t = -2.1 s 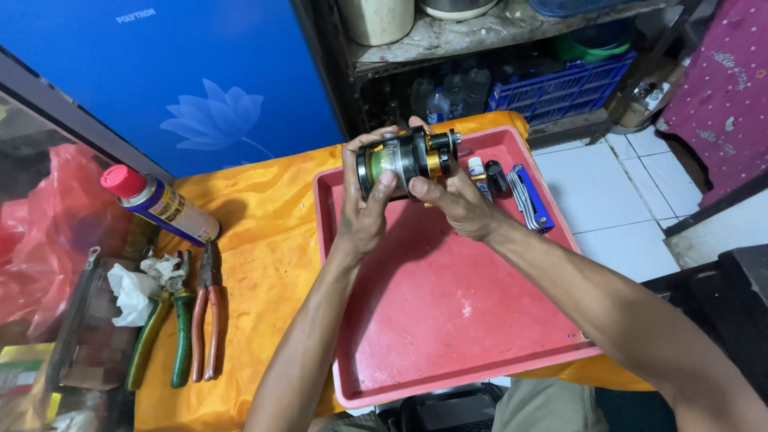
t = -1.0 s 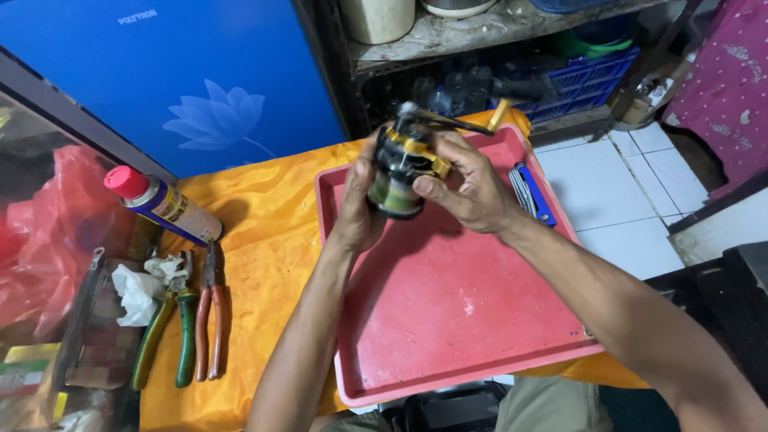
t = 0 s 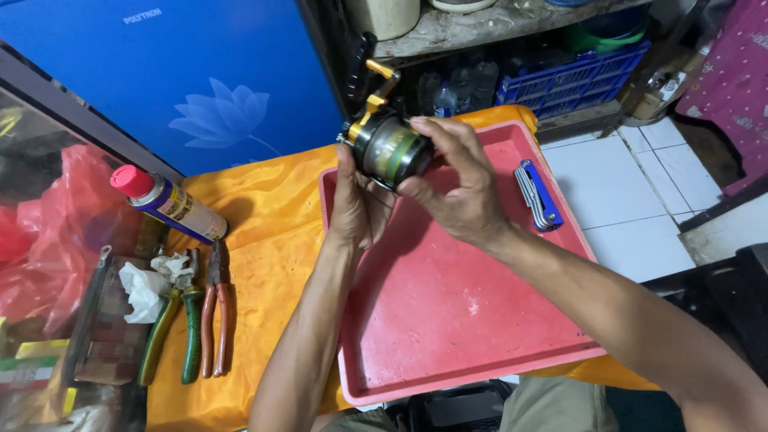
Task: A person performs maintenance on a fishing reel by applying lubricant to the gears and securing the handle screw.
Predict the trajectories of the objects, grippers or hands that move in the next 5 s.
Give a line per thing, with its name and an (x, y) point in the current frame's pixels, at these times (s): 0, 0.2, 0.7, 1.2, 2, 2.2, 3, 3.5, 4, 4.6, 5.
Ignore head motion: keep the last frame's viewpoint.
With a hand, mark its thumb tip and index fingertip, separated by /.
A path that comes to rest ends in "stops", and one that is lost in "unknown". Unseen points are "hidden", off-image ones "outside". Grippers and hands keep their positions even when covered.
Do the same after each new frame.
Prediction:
black and gold fishing reel: (384, 146) (394, 153) (378, 165) (379, 163) (404, 196) (402, 196) (362, 172) (372, 177) (383, 167) (403, 145) (408, 151)
left hand: (337, 134)/(392, 125) (358, 149)/(389, 130) (343, 147)/(371, 139) (339, 145)/(364, 147) (394, 193)/(385, 172) (389, 192)/(383, 172) (322, 150)/(363, 138) (347, 126)/(384, 161) (370, 140)/(391, 153) (364, 138)/(384, 140) (377, 147)/(389, 152)
right hand: (401, 186)/(419, 120) (433, 163)/(424, 121) (399, 216)/(386, 210) (407, 173)/(400, 125) (406, 159)/(412, 173) (409, 150)/(411, 165) (372, 223)/(386, 146) (393, 221)/(376, 186) (399, 203)/(397, 154) (393, 185)/(433, 99) (446, 143)/(433, 101)

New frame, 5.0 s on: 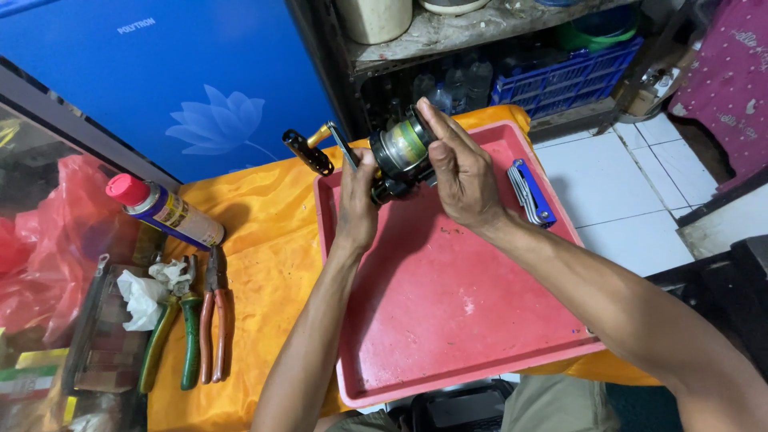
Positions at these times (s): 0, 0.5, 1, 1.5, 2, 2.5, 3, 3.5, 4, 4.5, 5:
black and gold fishing reel: (398, 154) (392, 173) (392, 180) (406, 152) (405, 145) (398, 163) (401, 182) (405, 182) (395, 168) (407, 182) (409, 174)
left hand: (367, 151)/(380, 155) (362, 148)/(375, 142) (362, 165)/(369, 148) (376, 151)/(382, 133) (364, 147)/(367, 128) (388, 153)/(392, 150) (358, 148)/(388, 166) (371, 146)/(390, 125) (425, 192)/(393, 150) (435, 211)/(412, 162) (374, 135)/(422, 164)
right hand: (435, 145)/(421, 104) (385, 208)/(402, 132) (400, 184)/(396, 159) (422, 150)/(412, 140) (408, 170)/(414, 127) (417, 153)/(405, 141) (396, 165)/(388, 154) (413, 152)/(403, 148) (404, 157)/(395, 145) (404, 152)/(409, 135) (447, 141)/(439, 104)

